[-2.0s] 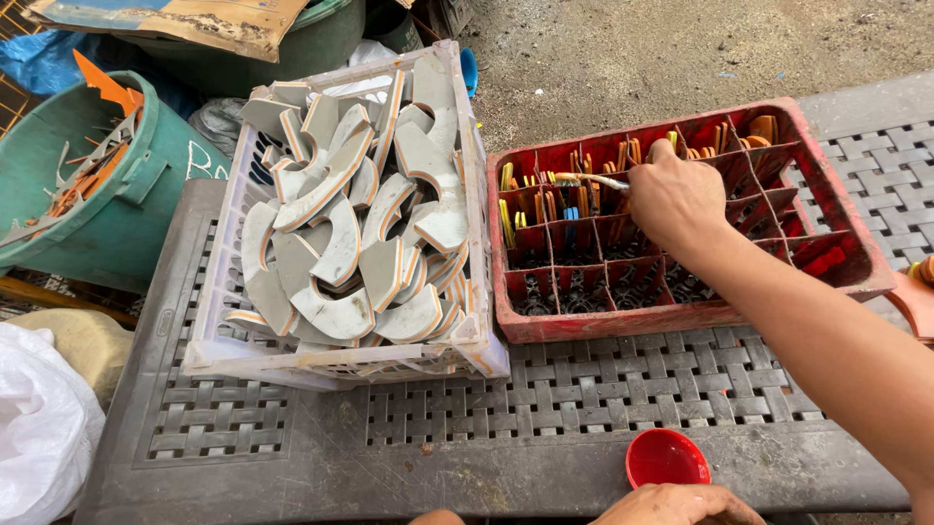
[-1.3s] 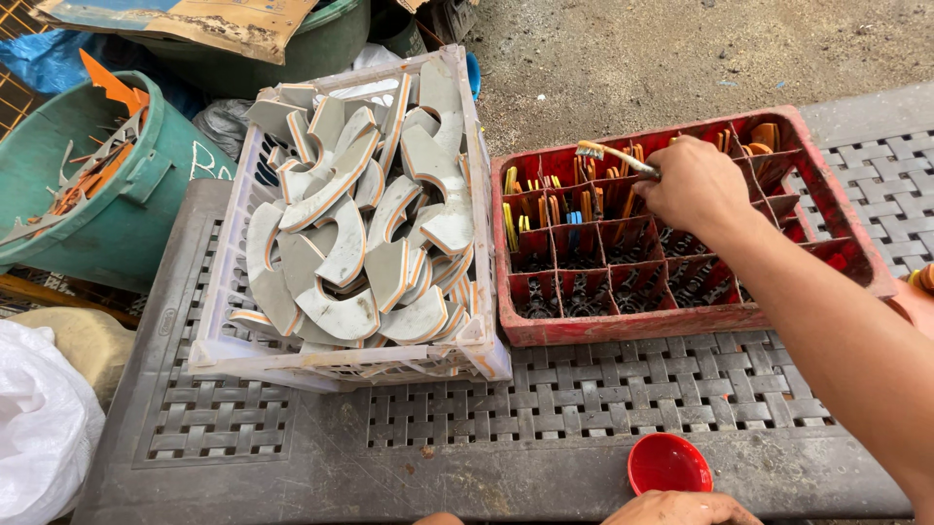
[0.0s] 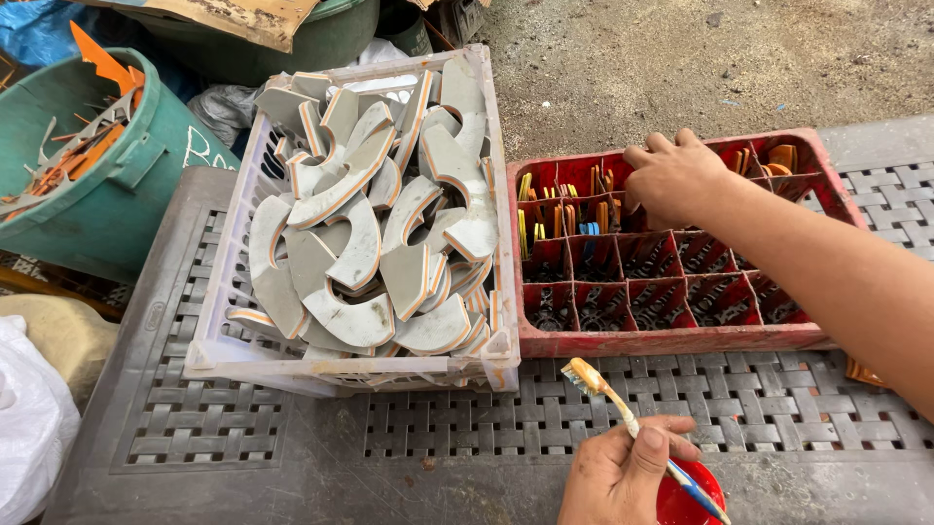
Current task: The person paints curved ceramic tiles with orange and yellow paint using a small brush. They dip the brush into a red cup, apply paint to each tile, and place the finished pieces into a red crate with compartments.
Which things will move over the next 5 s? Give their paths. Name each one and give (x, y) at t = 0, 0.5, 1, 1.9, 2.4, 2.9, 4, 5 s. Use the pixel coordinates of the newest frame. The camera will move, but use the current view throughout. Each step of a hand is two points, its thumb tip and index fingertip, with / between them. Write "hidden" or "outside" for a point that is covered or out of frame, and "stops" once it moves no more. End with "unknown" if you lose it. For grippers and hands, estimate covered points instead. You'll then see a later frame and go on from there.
left hand: (651, 417)/(682, 436) (663, 424)/(692, 477) (668, 429)/(694, 454) (663, 432)/(690, 459) (663, 433)/(690, 460) (670, 438)/(693, 470) (676, 449)/(691, 472) (680, 453)/(693, 477)
right hand: (659, 217)/(628, 211) (668, 220)/(648, 216) (666, 230)/(646, 210) (637, 225)/(635, 211) (635, 228)/(634, 208) (627, 214)/(624, 197) (630, 204)/(624, 192) (649, 203)/(646, 194)

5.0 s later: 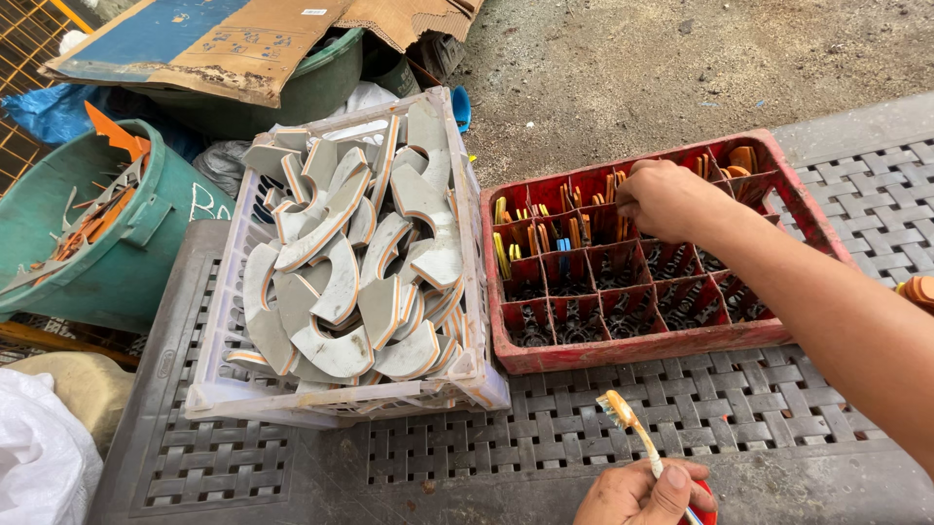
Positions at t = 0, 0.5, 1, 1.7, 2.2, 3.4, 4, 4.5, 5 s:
blue and white toothbrush: (651, 449) (655, 447) (659, 451) (648, 448) (702, 376) outside (768, 372) (740, 314) (697, 356)
pair of curved orange tiles: hidden hidden hidden (890, 363) (890, 363) (873, 352) (671, 393) (617, 375) (637, 374)
left hand: (675, 462)/(696, 485) (677, 460)/(701, 484) (684, 467)/(706, 486) (670, 452)/(689, 468) (744, 509)/(655, 419) outside/(713, 488) (691, 452)/(682, 442) (639, 424)/(632, 396) (673, 441)/(647, 415)
right hand: (625, 214)/(621, 206) (629, 236)/(607, 242) (645, 234)/(618, 237) (647, 203)/(655, 170) (738, 434)/(730, 393) (929, 377)/outside (719, 426)/(702, 416) (708, 346)/(703, 360) (655, 393)/(648, 349)

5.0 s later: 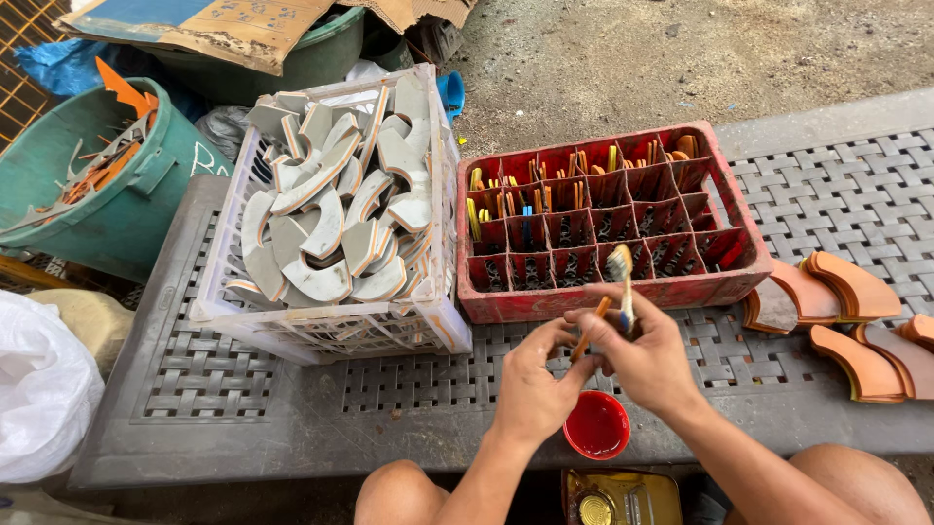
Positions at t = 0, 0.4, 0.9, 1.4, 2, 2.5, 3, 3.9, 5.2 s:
blue and white toothbrush: (625, 292) (654, 280) (614, 406) (622, 444) (707, 417) (622, 364) (646, 306) (618, 320) (712, 296)
pair of curved orange tiles: (591, 330) (611, 329) (500, 282) (505, 290) (523, 297) (581, 345) (569, 345) (570, 341) (587, 354)
left hand: (598, 361)/(581, 341) (609, 379)/(588, 362) (520, 327)/(497, 310) (523, 330)/(500, 314) (539, 336)/(519, 303) (572, 369)/(585, 329) (562, 374)/(576, 331) (571, 370)/(541, 320) (563, 383)/(555, 325)
right hand: (587, 320)/(588, 289) (624, 307)/(609, 284) (649, 427)/(627, 399) (650, 464)/(640, 444) (739, 404)/(712, 402) (642, 377)/(630, 361) (656, 324)/(654, 303) (656, 342)/(640, 318) (666, 346)/(696, 253)

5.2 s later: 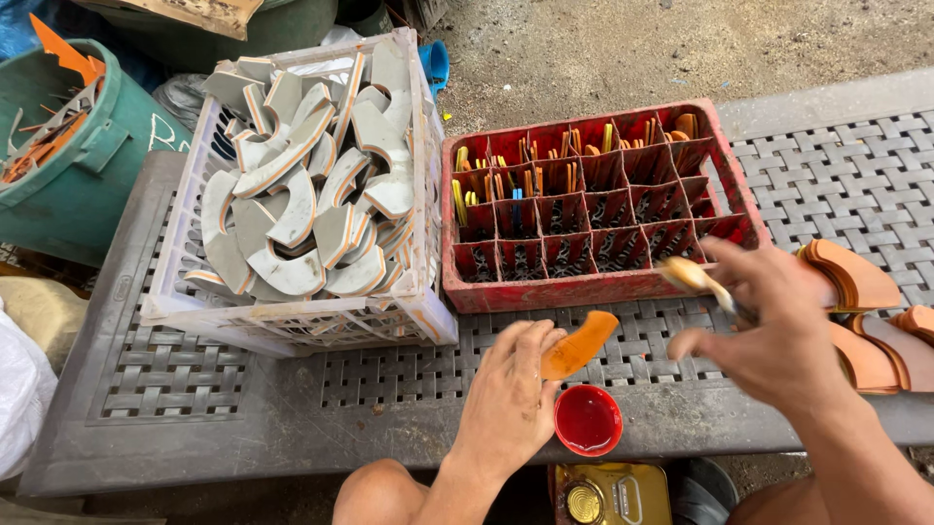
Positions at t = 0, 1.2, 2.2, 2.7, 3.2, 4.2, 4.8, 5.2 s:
blue and white toothbrush: (718, 292) (619, 358) (632, 350) (672, 288) (698, 292) (647, 300) (671, 286) (615, 346)
pair of curved orange tiles: (579, 346) (573, 348) (590, 367) (570, 358) (578, 331) (583, 337) (567, 328) (549, 331)
left hand: (556, 385)/(549, 325) (554, 374)/(589, 358) (566, 387)/(603, 377) (549, 379)/(590, 374) (588, 370)/(578, 338) (566, 364)/(553, 332) (561, 361)/(541, 328) (546, 352)/(564, 333)
right hand: (667, 344)/(701, 244) (639, 373)/(631, 349) (650, 363)/(639, 335) (681, 309)/(685, 282) (703, 307)/(708, 277) (661, 317)/(666, 288) (678, 303)/(685, 277) (564, 394)/(587, 372)

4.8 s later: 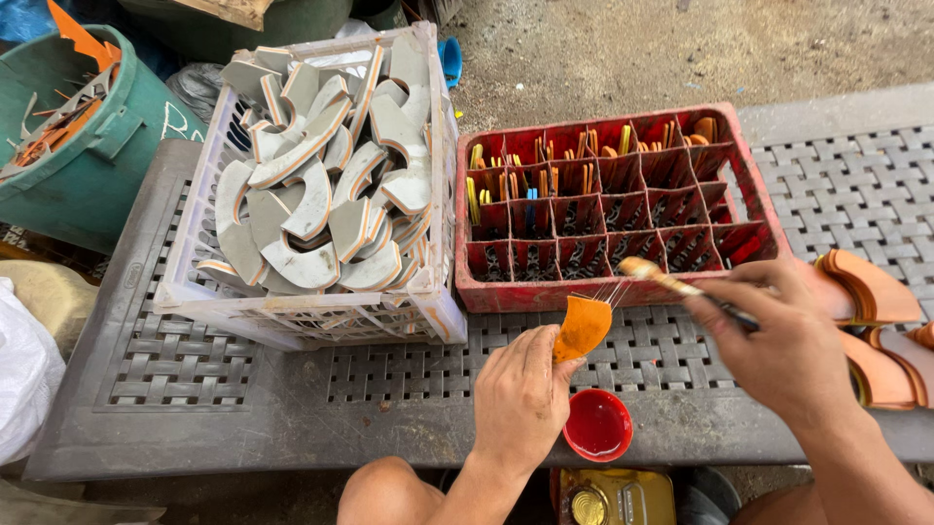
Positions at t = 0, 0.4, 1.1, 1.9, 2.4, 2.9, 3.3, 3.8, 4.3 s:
blue and white toothbrush: (686, 290) (626, 349) (682, 321) (569, 166) (572, 176) (602, 147) (868, 230) (838, 309) (809, 306)
pair of curved orange tiles: (582, 328) (562, 332) (549, 338) (573, 182) (571, 185) (581, 187) stops
pair of curved orange tiles: (880, 372) (880, 372) (880, 372) (880, 372) (880, 372) (880, 372) (880, 372) (846, 329) (839, 328)
left hand: (573, 361)/(554, 328) (558, 352)/(576, 333) (546, 358)/(577, 316) (663, 425)/(674, 420) unknown
right hand: (693, 308)/(700, 282) (573, 395)/(597, 374) (600, 349)/(602, 322) (578, 197)/(577, 180) (582, 194)/(580, 190) (598, 182)/(604, 166) (820, 271)/(835, 263) (829, 339)/(850, 313) (825, 342)/(839, 316)

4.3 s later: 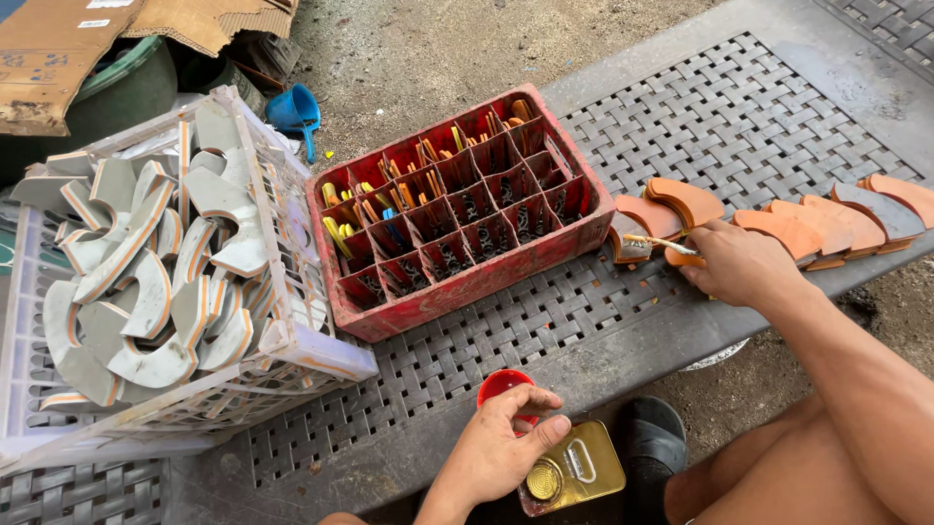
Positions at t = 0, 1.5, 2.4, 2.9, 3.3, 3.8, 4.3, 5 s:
blue and white toothbrush: (668, 244) (505, 279) (544, 271) (544, 390) (526, 395) (549, 425) (554, 422) (555, 390)
pair of curved orange tiles: (686, 258) (443, 329) (500, 343) (345, 315) (365, 321) (373, 323) (379, 321) (405, 332)
left hand: (567, 423)/(557, 406) (467, 340)/(454, 337) (518, 393)/(503, 359) (394, 351)/(373, 335) (408, 355)/(389, 341) (416, 357)/(397, 341) (421, 356)/(402, 340) (424, 361)/(418, 326)
right hand: (689, 272)/(695, 244) (482, 311)/(481, 277) (524, 311)/(502, 287) (571, 399)/(563, 371) (569, 404)/(539, 383) (586, 431)/(563, 412) (585, 429)/(572, 424) (587, 389)/(575, 374)

